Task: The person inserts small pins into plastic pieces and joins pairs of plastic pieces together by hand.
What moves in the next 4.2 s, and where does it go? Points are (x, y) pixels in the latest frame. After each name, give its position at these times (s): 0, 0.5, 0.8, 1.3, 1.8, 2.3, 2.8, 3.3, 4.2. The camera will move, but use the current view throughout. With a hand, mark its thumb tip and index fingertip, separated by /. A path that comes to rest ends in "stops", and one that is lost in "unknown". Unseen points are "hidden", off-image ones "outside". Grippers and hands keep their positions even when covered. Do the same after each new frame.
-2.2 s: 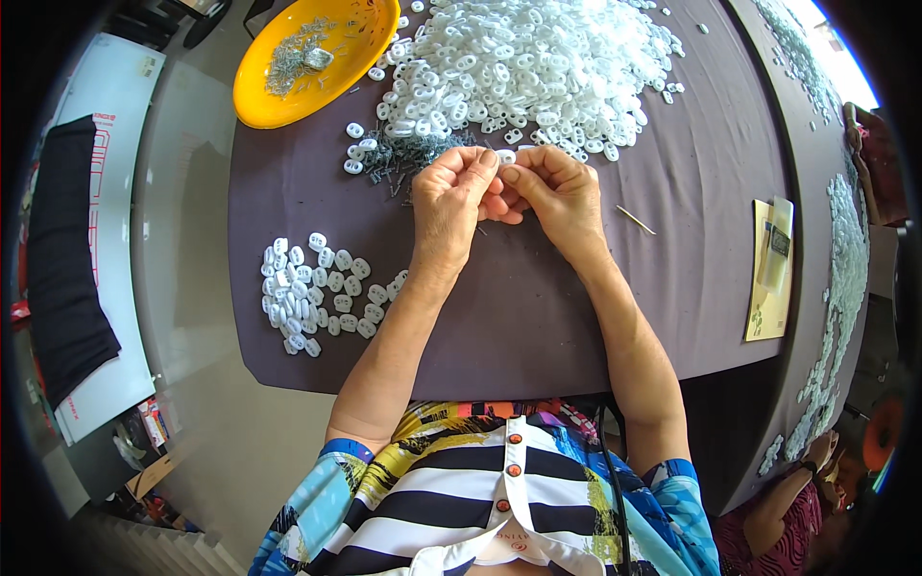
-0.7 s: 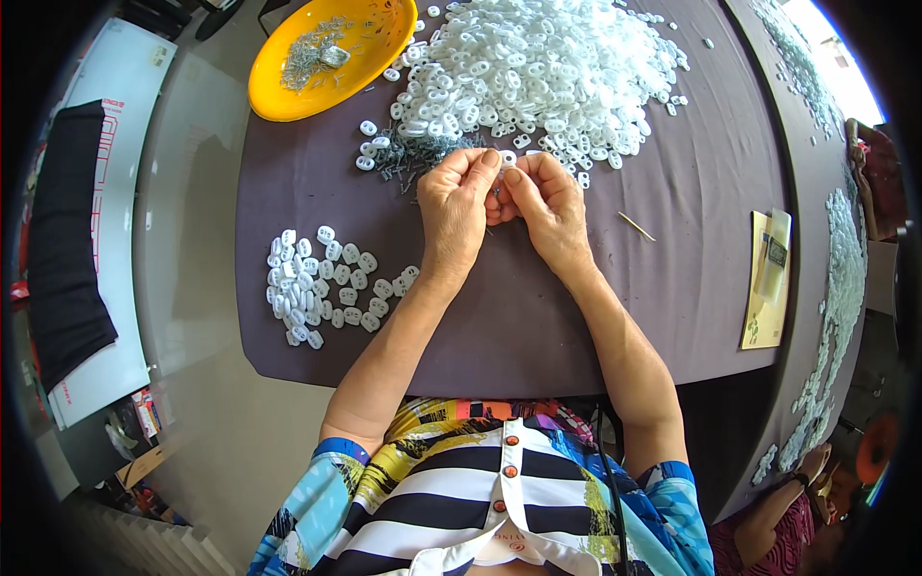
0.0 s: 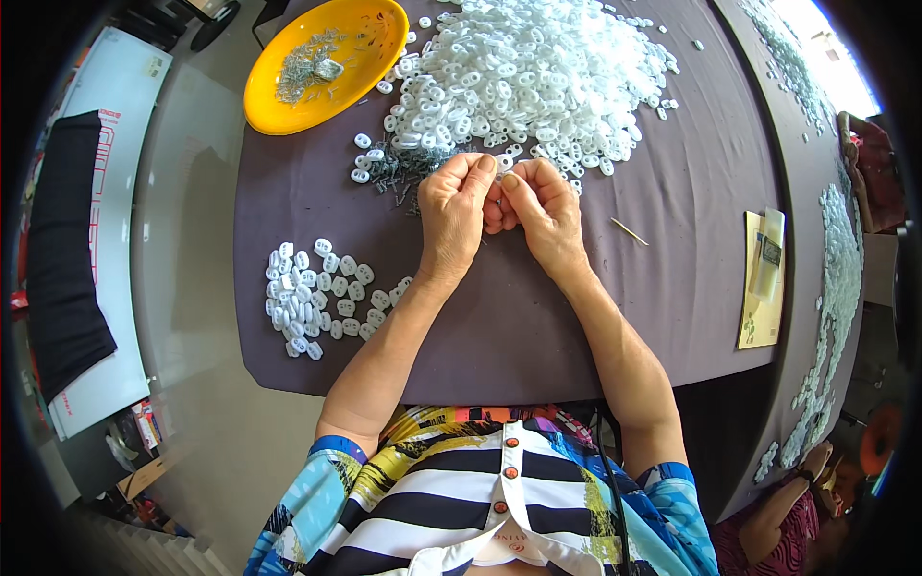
left hand: (491, 156)/(504, 170) (493, 160)/(504, 170) (487, 160)/(495, 154) (489, 161)/(496, 158) (486, 162)/(494, 160) (483, 163)/(490, 160) stops

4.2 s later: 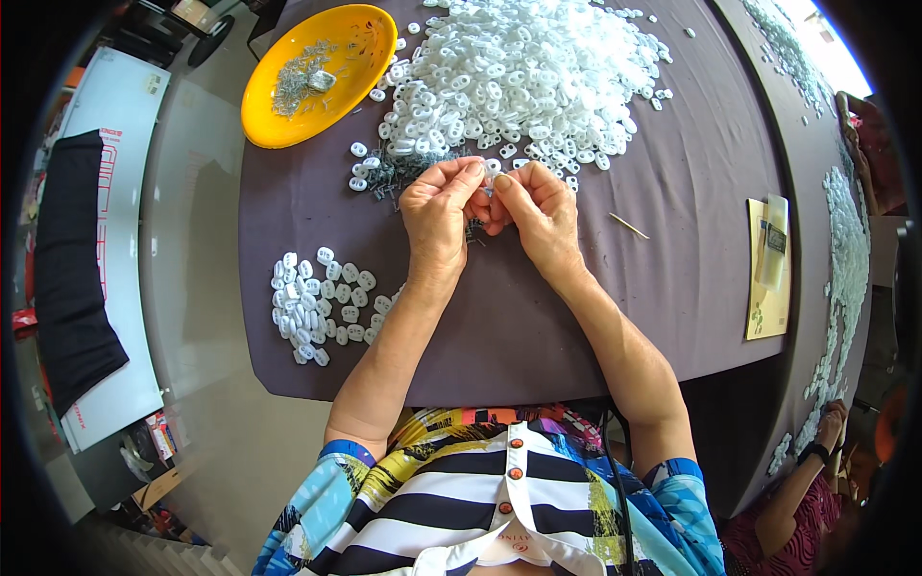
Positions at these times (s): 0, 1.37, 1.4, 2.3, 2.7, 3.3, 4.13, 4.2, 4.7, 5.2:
white oval plastic piece: (493, 167) (494, 165) (493, 165) (497, 183) (502, 180) (503, 179) (506, 179) (505, 179) (505, 175) (504, 183)
left hand: (473, 163)/(478, 161) (476, 163)/(483, 162) (476, 163)/(483, 162) (485, 172)/(476, 162) (489, 173)/(486, 176) (491, 170)/(491, 181) (488, 171)/(491, 179) (487, 171)/(491, 180) stops
right hand: (500, 177)/(504, 194) (502, 174)/(503, 190) (501, 174)/(502, 190) (495, 196)/(489, 168) (497, 195)/(491, 171) stops

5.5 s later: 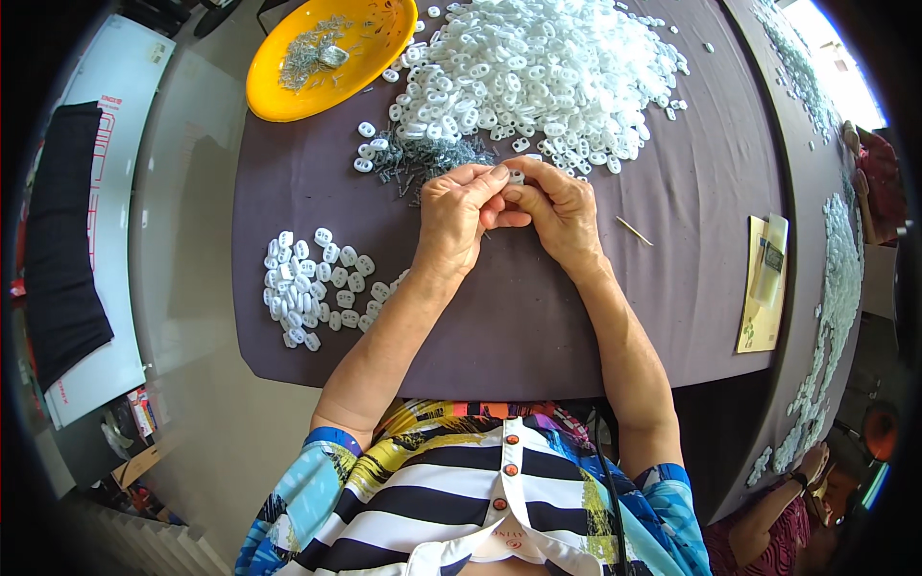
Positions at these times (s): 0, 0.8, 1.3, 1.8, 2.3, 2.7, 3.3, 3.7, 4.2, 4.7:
white oval plastic piece: (516, 179) (515, 173) (510, 174) (358, 232) hidden hidden hidden hidden hidden hidden
small metal pin: hidden hidden hidden hidden hidden hidden hidden (551, 167) (546, 170) (543, 187)
left hand: (501, 166)/(507, 181) (502, 162)/(510, 181) (500, 165)/(506, 184) (352, 221)/(345, 230) (360, 216)/(353, 213) (364, 225)/(358, 224) (504, 156)/(500, 149) (530, 160)/(530, 152) (530, 154)/(537, 149) (532, 185)/(535, 178)
right hand: (514, 185)/(510, 165) (515, 185)/(508, 157) (505, 192)/(501, 160) (501, 192)/(502, 189) (488, 229)/(496, 222) (498, 223)/(498, 219) (509, 233)/(499, 217) (563, 181)/(560, 173) (559, 179)/(558, 173) (555, 184)/(549, 179)

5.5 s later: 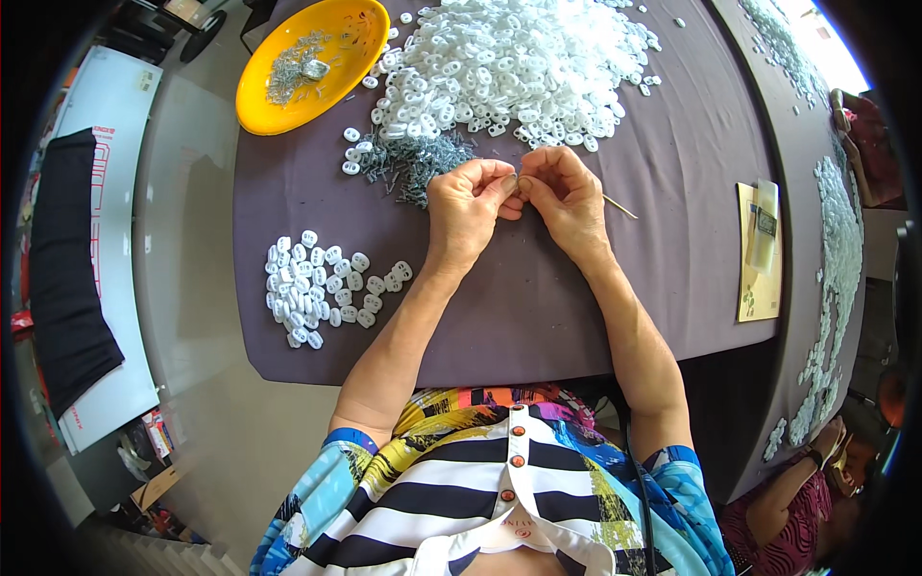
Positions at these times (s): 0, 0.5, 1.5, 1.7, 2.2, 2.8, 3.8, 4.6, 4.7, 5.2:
white oval plastic piece: (514, 183) (509, 174) (467, 162) (473, 162) (493, 149) (493, 158) stops
white oval plastic piece: hidden hidden hidden hidden (515, 140) (507, 169) (519, 155) (518, 155) stops
left hand: (512, 176)/(514, 170) (509, 173)/(510, 164) (452, 156)/(454, 152) (466, 159)/(468, 156) (488, 146)/(491, 144) (484, 152)/(487, 144) (491, 154)/(491, 150) stops
right hand: (526, 181)/(527, 165) (526, 180)/(524, 163) (545, 117)/(538, 101) (534, 120)/(528, 105) (526, 145)/(525, 140) (513, 170)/(505, 163) (525, 160)/(516, 137) (523, 161)/(516, 140) (522, 160)/(513, 142) (519, 164)/(510, 147)

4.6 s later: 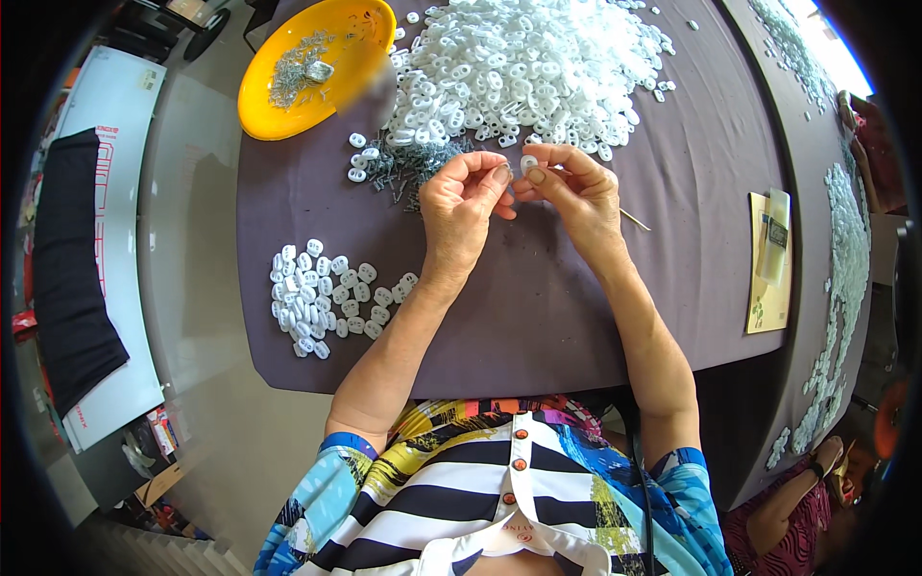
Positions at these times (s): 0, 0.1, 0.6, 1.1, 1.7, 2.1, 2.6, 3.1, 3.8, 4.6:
right hand: (534, 170)/(527, 149) (533, 170)/(524, 150) (530, 174)/(521, 156) (531, 173)/(522, 155) (519, 190)/(511, 155) (523, 194)/(516, 153) (536, 177)/(521, 154) stops

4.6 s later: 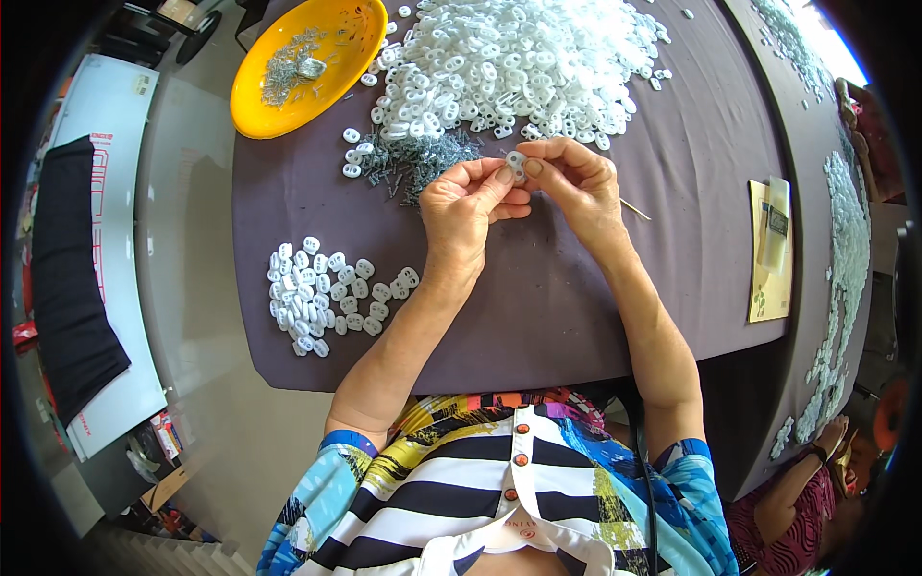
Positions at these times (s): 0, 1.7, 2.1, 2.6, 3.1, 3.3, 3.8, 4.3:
white oval plastic piece: (516, 161) (515, 161) (522, 156) (533, 147) (522, 152) (519, 151) (530, 146) (523, 154)
right hand: (531, 163)/(521, 152) (532, 163)/(523, 152) (536, 161)/(528, 149) (545, 152)/(538, 138) (534, 161)/(531, 143) (531, 163)/(526, 144) (542, 155)/(536, 140) (536, 157)/(530, 143)

